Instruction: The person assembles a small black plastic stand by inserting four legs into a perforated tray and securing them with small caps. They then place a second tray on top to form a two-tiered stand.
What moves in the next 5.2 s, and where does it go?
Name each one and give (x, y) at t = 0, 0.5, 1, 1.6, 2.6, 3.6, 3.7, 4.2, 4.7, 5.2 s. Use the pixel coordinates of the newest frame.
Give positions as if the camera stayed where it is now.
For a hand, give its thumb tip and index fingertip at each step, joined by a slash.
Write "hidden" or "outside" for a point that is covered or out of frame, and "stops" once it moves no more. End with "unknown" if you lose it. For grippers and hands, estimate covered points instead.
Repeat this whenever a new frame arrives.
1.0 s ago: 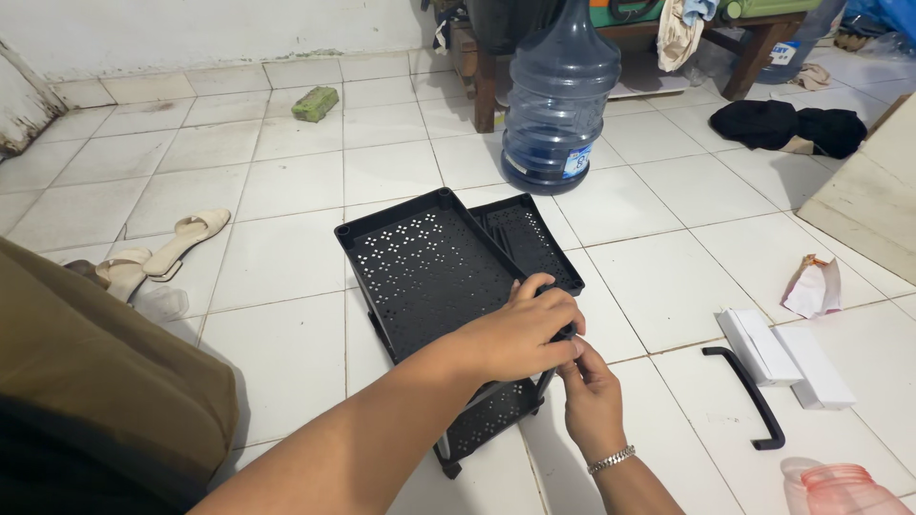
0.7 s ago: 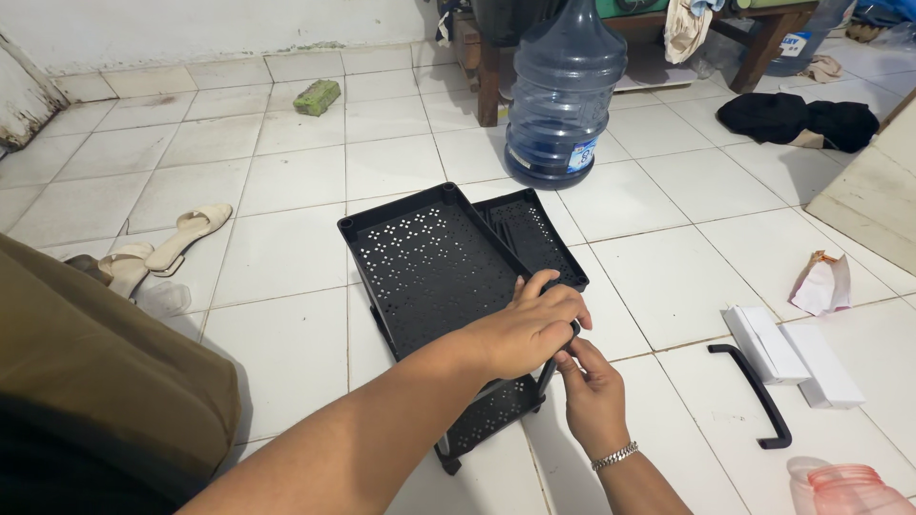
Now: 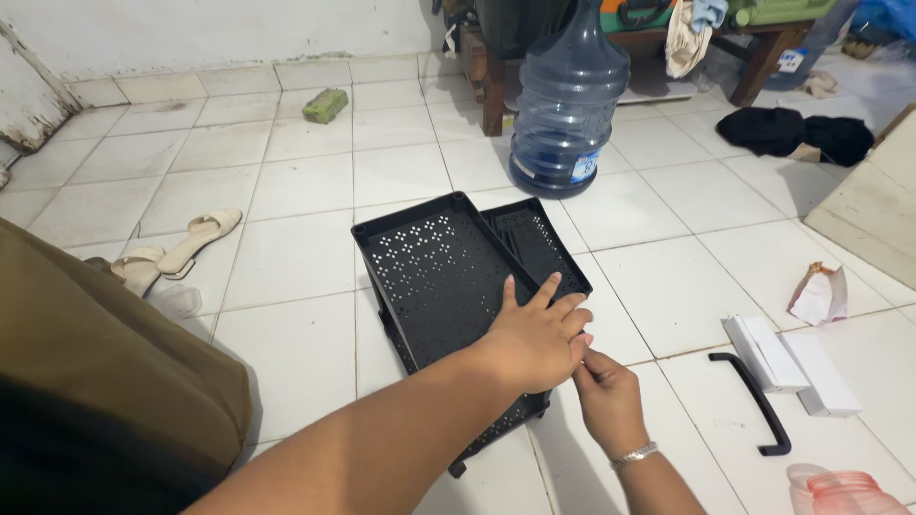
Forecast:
black plastic two-tier stand: (452, 308) (450, 316) (438, 313) (449, 303) (438, 337) (460, 344) (462, 340) (468, 321) (445, 309) (476, 317)
left hand: (584, 338)/(585, 313) (528, 300)/(509, 244) (511, 381)/(491, 320) (469, 406)/(458, 376) (298, 281)/(325, 279) (326, 292)/(349, 292) (326, 291)/(350, 290) (353, 269)/(363, 265) (526, 417)/(497, 371) (360, 303)/(339, 271)
right hand: (575, 360)/(567, 357) (548, 256)/(590, 218) (526, 283)/(544, 239) (564, 392)/(548, 376) (561, 323)/(549, 305) (578, 311)/(562, 299) (585, 311)/(567, 297) (596, 318)/(570, 320) (574, 392)/(559, 393) (529, 410)/(511, 424)

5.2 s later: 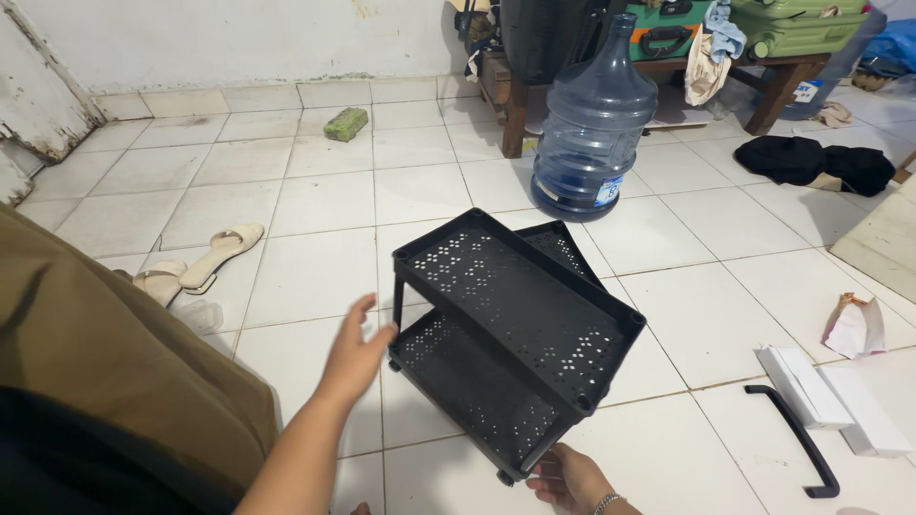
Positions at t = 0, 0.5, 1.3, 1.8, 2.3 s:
black plastic two-tier stand: (501, 340) (525, 360) (423, 382) (497, 346) (498, 343)
left hand: (396, 325)/(374, 292) (432, 373)/(426, 349) (319, 382)/(320, 390) (452, 356)/(406, 326) (511, 398)/(540, 369)
right hand: (556, 440)/(536, 455) (584, 446)/(575, 454) (560, 404)/(551, 424) (634, 379)/(609, 395) (606, 387)/(594, 401)

